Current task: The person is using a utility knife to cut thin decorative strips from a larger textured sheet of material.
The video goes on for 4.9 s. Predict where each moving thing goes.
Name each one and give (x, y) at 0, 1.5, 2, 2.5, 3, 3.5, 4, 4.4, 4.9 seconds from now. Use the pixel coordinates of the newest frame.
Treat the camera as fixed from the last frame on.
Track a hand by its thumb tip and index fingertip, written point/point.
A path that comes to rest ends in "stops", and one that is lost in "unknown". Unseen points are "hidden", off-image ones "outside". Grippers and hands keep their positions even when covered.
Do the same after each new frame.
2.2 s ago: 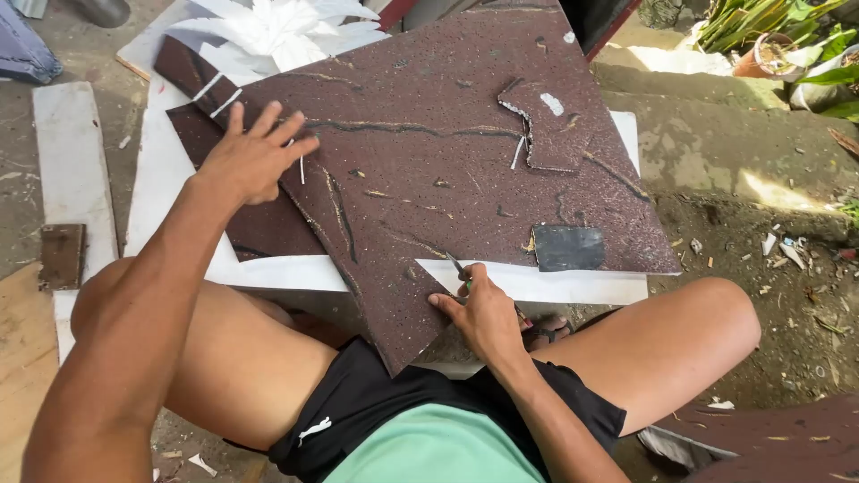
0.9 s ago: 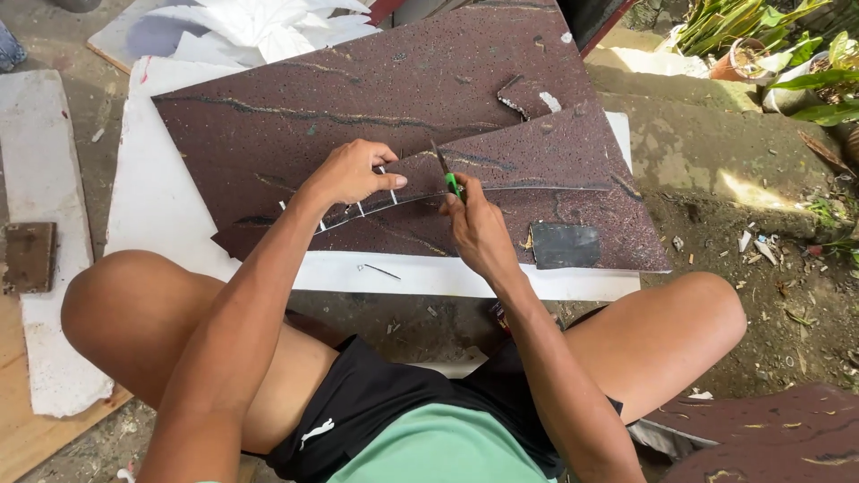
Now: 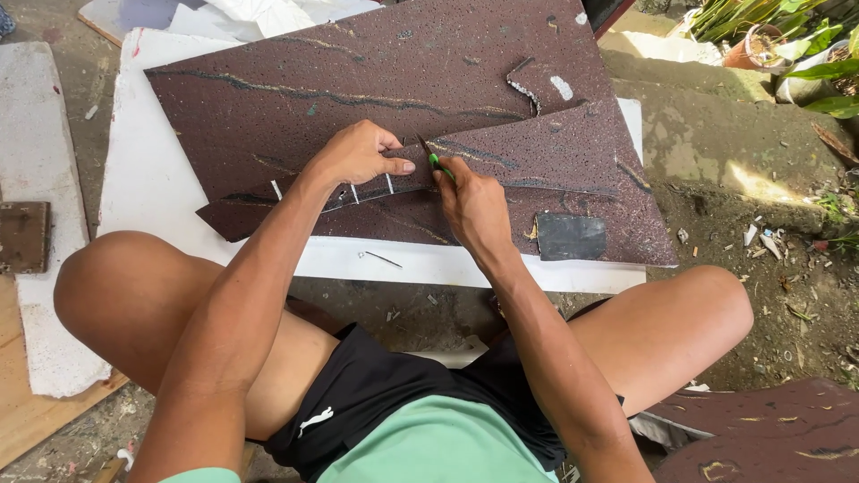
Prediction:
green utility knife: (432, 157) (439, 206) (441, 217) (423, 160) (422, 162) (420, 160) (424, 171) (426, 180) (433, 198)
right hand: (439, 175)/(437, 166) (444, 225)/(442, 212) (446, 238)/(443, 226) (440, 204)/(432, 162) (442, 205)/(432, 163) (431, 195)/(426, 159) (434, 212)/(432, 179) (438, 224)/(436, 189) (443, 244)/(440, 207)

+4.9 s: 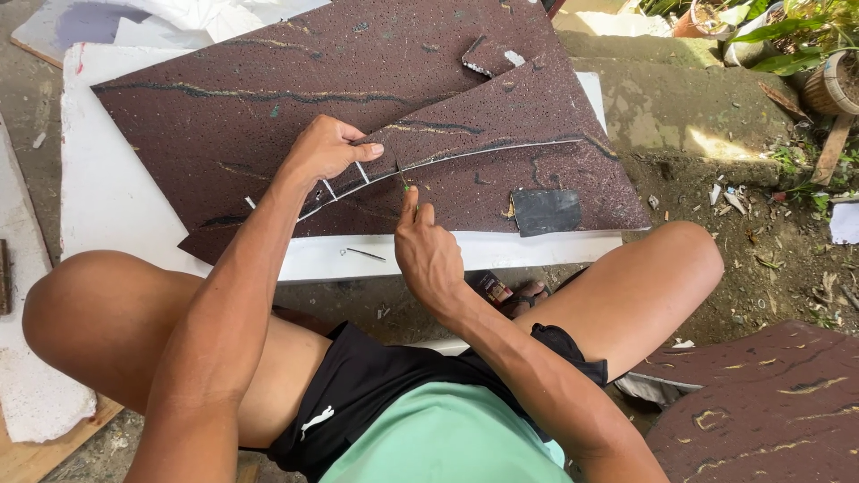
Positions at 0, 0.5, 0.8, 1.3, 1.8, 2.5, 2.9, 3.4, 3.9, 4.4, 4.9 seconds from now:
green utility knife: (405, 186) (456, 182) (453, 163) (461, 161) (469, 160) (498, 160) (485, 168) (493, 128) (393, 156) (378, 159) (366, 147)
long tapered brown foam panel: (420, 138) (419, 142) (422, 135) (426, 135) (411, 132) (404, 132) (417, 122) (458, 122) (449, 122) (427, 120) (439, 116)
tiny thin foam sliver: hidden hidden hidden (381, 129) (360, 98) (219, 38) stops
left hand: (378, 150)/(371, 148) (383, 155)/(375, 134) (410, 172)/(377, 132) (392, 140)/(380, 123) (357, 113)/(355, 116) (353, 175)/(348, 118) (352, 150)/(354, 117) (362, 172)/(360, 126) (349, 164)/(344, 151) (311, 183)/(306, 156) (333, 156)/(326, 134)
right hand: (421, 231)/(414, 195) (465, 213)/(463, 192) (461, 188)/(457, 176) (469, 184)/(463, 172) (476, 184)/(472, 173) (502, 185)/(498, 174) (482, 184)/(481, 180) (487, 141)/(482, 127) (403, 179)/(399, 169) (384, 182)/(388, 179) (376, 170)/(375, 164)

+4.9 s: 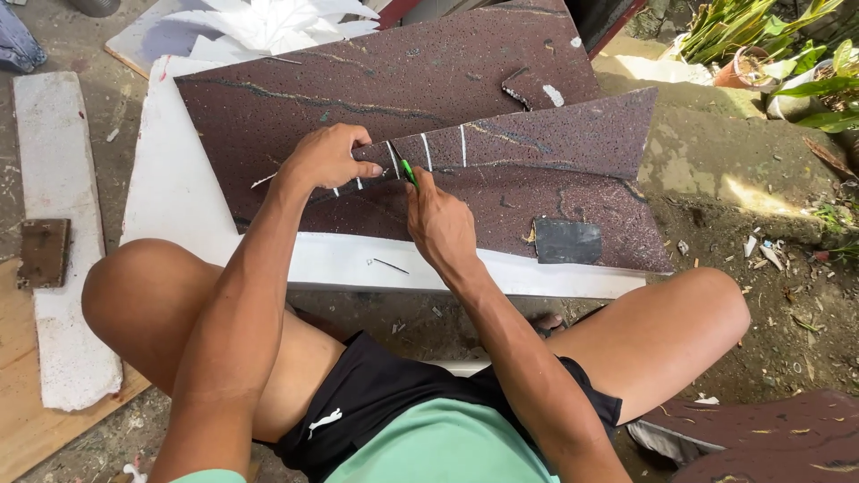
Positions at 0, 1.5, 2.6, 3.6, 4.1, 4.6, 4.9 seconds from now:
green utility knife: (405, 166) (400, 179) (400, 186) (648, 139) (502, 259) (489, 184) (438, 187)
long tapered brown foam panel: (476, 144) (504, 125) (504, 125) (508, 121) (398, 133) (408, 197) (392, 205)
short brown striped foam offcut: hidden (299, 163) (191, 188) stops
small white foam scrap: hidden hidden (377, 159) (266, 136) stops
left hand: (374, 171)/(369, 151) (341, 155)/(338, 140) (381, 164)/(376, 156) (393, 164)/(377, 148) (309, 54)/(306, 50) (398, 104)/(400, 104) (389, 75)/(384, 77)
right hand: (413, 188)/(412, 182) (409, 205)/(411, 203) (412, 209)/(414, 203) (612, 143)/(631, 147) (467, 262)/(488, 272) (474, 196)/(474, 193) (414, 213)/(425, 200)

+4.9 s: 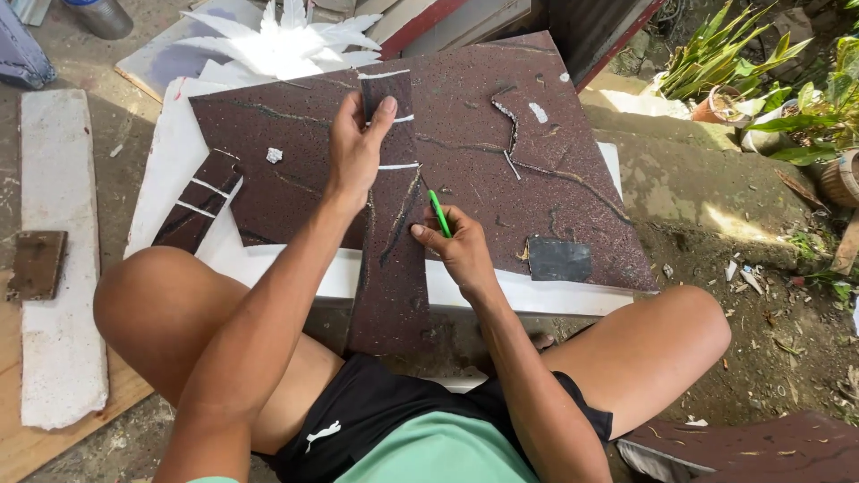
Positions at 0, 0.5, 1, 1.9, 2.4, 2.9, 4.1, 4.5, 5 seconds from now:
green utility knife: (436, 207) (448, 172) (418, 105) (407, 114) (402, 126) (396, 146) (410, 158) (421, 160) (431, 134)
long tapered brown foam panel: (393, 221) (391, 222) (389, 219) (385, 220) (381, 219) (377, 219) (388, 196) (394, 182) (408, 163)
left hand: (394, 103)/(389, 104) (388, 111)/(384, 110) (390, 109)/(382, 104) (385, 105)/(380, 115) (379, 103)/(377, 110) (371, 103)/(371, 109) (385, 118)/(383, 137) (389, 107)/(382, 108) (399, 142)/(391, 157)
right hand: (413, 230)/(423, 219) (450, 191)/(439, 186) (427, 128)/(434, 123) (412, 126)/(425, 143) (407, 138)/(419, 155) (401, 158)/(412, 173) (421, 172)/(421, 167) (427, 178)/(429, 186) (438, 151)/(438, 143)

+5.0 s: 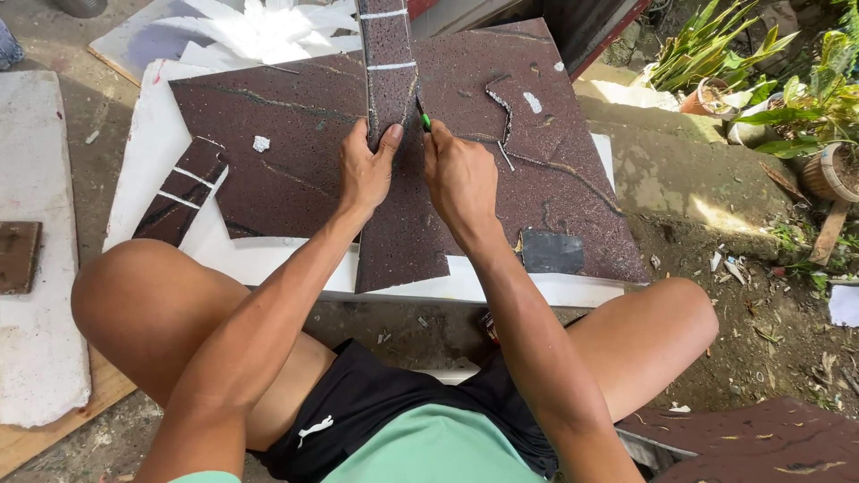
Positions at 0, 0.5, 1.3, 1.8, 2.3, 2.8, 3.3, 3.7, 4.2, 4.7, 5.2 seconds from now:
green utility knife: (424, 119) (421, 129) (418, 175) (439, 175) (436, 170) (450, 194) (488, 201) (550, 147) (628, 145) (659, 136) (436, 162)
long tapered brown foam panel: (400, 150) (396, 148) (392, 145) (396, 110) (395, 105) (393, 100) (371, 74) (381, 71) (478, 128) (495, 166) (500, 164)
left hand: (391, 128)/(382, 143) (389, 118)/(382, 131) (387, 110)/(381, 125) (411, 124)/(374, 116) (408, 144)/(380, 141) (404, 140)/(379, 138) (385, 91)/(353, 66) (420, 129)/(407, 131) (353, 86)/(353, 95) (405, 157)/(392, 151) (411, 163)/(396, 152)
right hand: (431, 138)/(432, 129) (428, 151)/(428, 140) (425, 193)/(426, 182) (443, 196)/(442, 181) (442, 192)/(444, 178) (461, 218)/(457, 200) (498, 217)/(494, 203) (547, 163)/(537, 168) (609, 152)/(617, 162) (658, 151)/(655, 151) (443, 177)/(442, 176)

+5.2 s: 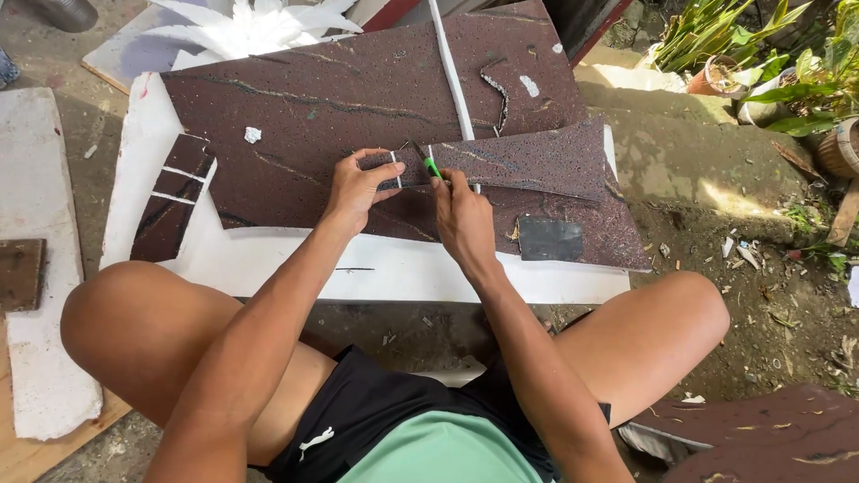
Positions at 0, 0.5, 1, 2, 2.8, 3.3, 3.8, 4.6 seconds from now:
green utility knife: (429, 165) (425, 161) (424, 171) (422, 187) (422, 193) (433, 184) (411, 170) (411, 173)
long tapered brown foam panel: (497, 164) (496, 161) (495, 159) (487, 153) (489, 148) stops
right hand: (438, 181)/(437, 179) (434, 176)/(434, 172) (434, 187)/(434, 181) (432, 206)/(430, 199) (429, 208)/(427, 205) (437, 207)/(437, 189) (427, 207)/(422, 171) (424, 208)/(421, 179)

